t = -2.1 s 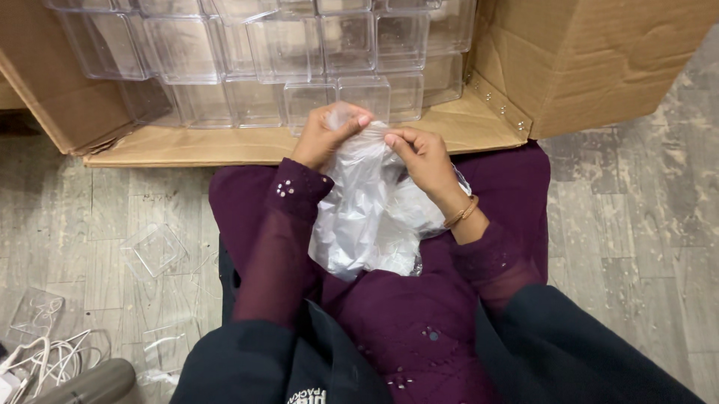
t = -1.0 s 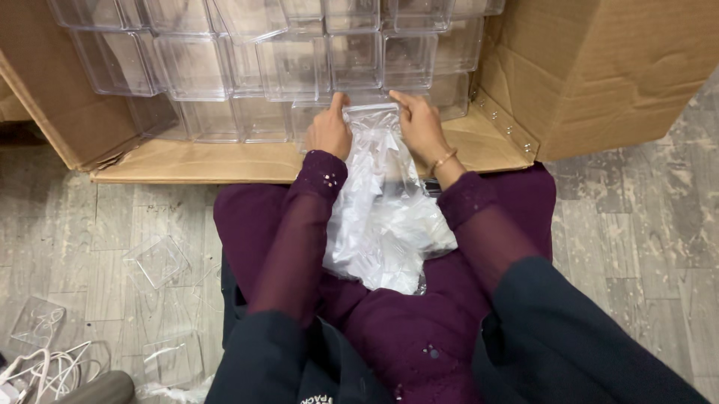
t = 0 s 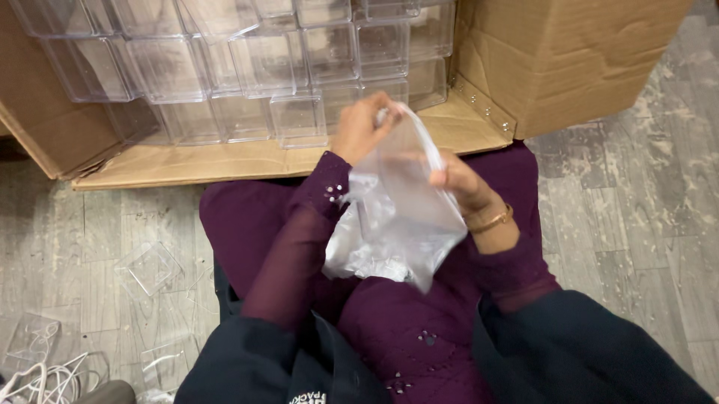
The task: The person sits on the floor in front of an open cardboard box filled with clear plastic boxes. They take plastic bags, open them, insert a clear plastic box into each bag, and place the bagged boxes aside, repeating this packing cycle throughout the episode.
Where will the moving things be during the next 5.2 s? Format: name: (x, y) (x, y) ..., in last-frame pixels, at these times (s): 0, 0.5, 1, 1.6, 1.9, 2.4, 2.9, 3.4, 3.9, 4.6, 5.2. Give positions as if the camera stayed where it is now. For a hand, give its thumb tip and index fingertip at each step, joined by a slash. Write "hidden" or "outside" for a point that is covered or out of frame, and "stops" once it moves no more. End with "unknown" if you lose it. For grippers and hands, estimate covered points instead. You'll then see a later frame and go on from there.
bunch of thin plastic bags: (357, 230) (350, 210) (353, 208) (360, 223) (360, 232) (328, 207) (320, 220) (278, 258) (299, 255) (300, 198) (317, 185)
clear plastic bag: (407, 202) (566, 211) hidden hidden hidden hidden hidden hidden hidden hidden hidden
clear plastic box: (410, 213) (564, 209) hidden hidden hidden hidden hidden hidden hidden hidden hidden
clear plastic bag: hidden hidden hidden (372, 183) (369, 193) (324, 161) (337, 176) (334, 202) (339, 175) (615, 202) hidden
clear plastic box: (299, 120) (299, 120) (299, 120) (299, 120) (299, 120) (299, 120) (296, 128) (300, 191) (332, 182) (614, 200) hidden
left hand: (404, 107)/(394, 111) (369, 116)/(367, 120) (367, 111)/(376, 122) (372, 131)/(380, 129) (339, 125)/(355, 136) (291, 124)/(277, 124) (275, 117)/(266, 109) (257, 150)/(256, 128) (272, 166)/(270, 152) (251, 113)/(233, 111) (283, 91)/(276, 84)
right hand: (436, 172)/(397, 150) (619, 203)/(618, 205) (540, 144)/(530, 140) (398, 145)/(392, 142) (395, 134)/(391, 150) (348, 111)/(338, 105) (348, 105)/(340, 97) (331, 118)/(319, 109) (325, 130)/(314, 134) (680, 215)/(678, 218) (634, 148)/(640, 141)

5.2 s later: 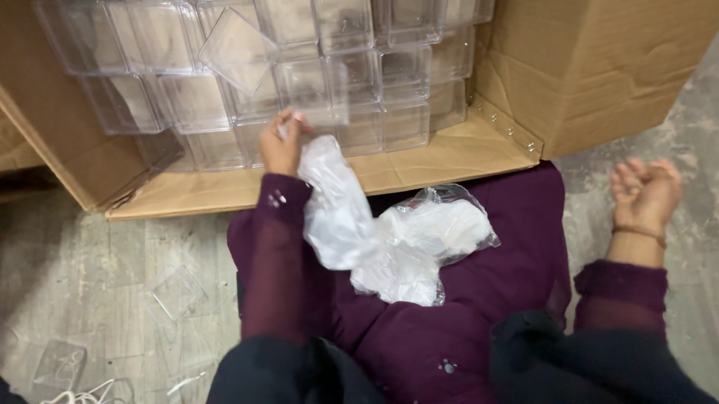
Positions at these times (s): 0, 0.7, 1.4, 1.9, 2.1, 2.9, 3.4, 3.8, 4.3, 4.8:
bunch of thin plastic bags: (335, 204) (372, 225) (378, 247) (356, 240) (356, 239) (364, 254) (384, 222) (393, 224) (395, 237) (392, 241)
clear plastic bag: hidden (373, 185) (381, 192) (373, 173) (378, 171) (400, 209) (615, 217) hidden hidden hidden
clear plastic box: (312, 92) (312, 92) (312, 92) (312, 92) (369, 135) (402, 203) (614, 215) hidden hidden hidden
left hand: (301, 113)/(294, 106) (344, 132)/(356, 126) (355, 152)/(364, 157) (335, 135)/(322, 120) (340, 128)/(332, 122) (374, 141)/(373, 142) (385, 134)/(393, 130) (392, 138)/(401, 139) (412, 145)/(422, 149) (371, 135)/(378, 146)
right hand: (658, 161)/(663, 153) (375, 158)/(372, 145) (401, 142)/(398, 146) (394, 119)/(388, 116) (405, 126)/(396, 117) (432, 153)/(404, 162) (665, 230)/(663, 227) (656, 145)/(644, 142) (433, 177)/(428, 172) (473, 152)/(472, 161)

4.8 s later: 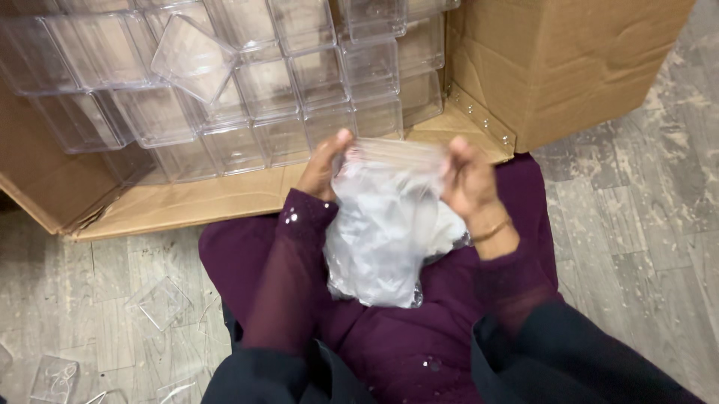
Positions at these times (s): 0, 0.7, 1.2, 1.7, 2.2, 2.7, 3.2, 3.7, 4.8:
bunch of thin plastic bags: (373, 241) (367, 237) (372, 263) (374, 242) (376, 232) (382, 228) (383, 248) (365, 229) (365, 232)
clear plastic bag: (391, 191) (451, 113) (445, 156) (494, 191) (590, 147) hidden hidden hidden hidden
clear plastic box: (377, 118) (440, 111) (452, 151) (498, 190) (591, 147) hidden hidden hidden hidden
clear plastic bag: hidden hidden hidden hidden hidden hidden (402, 198) (388, 167) (409, 161)
clear plastic box: hidden hidden hidden hidden (378, 113) (378, 113) (378, 113) (378, 113) (412, 158)
left hand: (345, 135)/(354, 145) (368, 133)/(370, 129) (386, 160)/(384, 157) (404, 139)/(406, 126) (371, 131)/(381, 144) (372, 124)/(382, 139) (391, 149)/(394, 165) (358, 117)/(355, 137) (363, 133)/(366, 139)
right hand: (451, 146)/(449, 155) (438, 139)/(439, 124) (439, 175)/(436, 160) (550, 178)/(530, 175) (637, 147)/(628, 144) (404, 171)/(413, 151) (424, 148)/(419, 149) (409, 116)/(396, 108) (423, 124)/(421, 124)

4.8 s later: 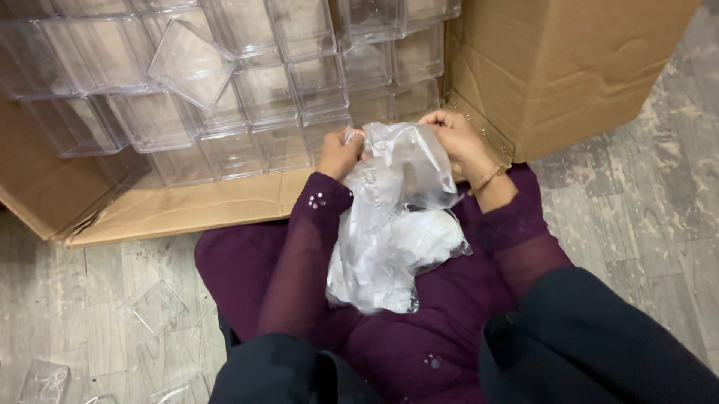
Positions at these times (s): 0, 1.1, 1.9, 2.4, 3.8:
bunch of thin plastic bags: (362, 236) (318, 212) (337, 223) (355, 223) (367, 257)
clear plastic bag: (407, 166) (574, 174) (584, 151) stops
clear plastic box: (410, 163) (578, 176) (584, 151) stops
clear plastic bag: hidden hidden hidden (350, 179) (373, 182)
left hand: (361, 137)/(364, 143) (286, 124)/(292, 119) (313, 142)/(317, 135) (331, 149)/(321, 141) (327, 175)/(332, 185)
right hand: (421, 129)/(419, 129) (634, 179)/(618, 168) (520, 131)/(519, 119) (367, 148)/(363, 148) (389, 168)/(381, 163)

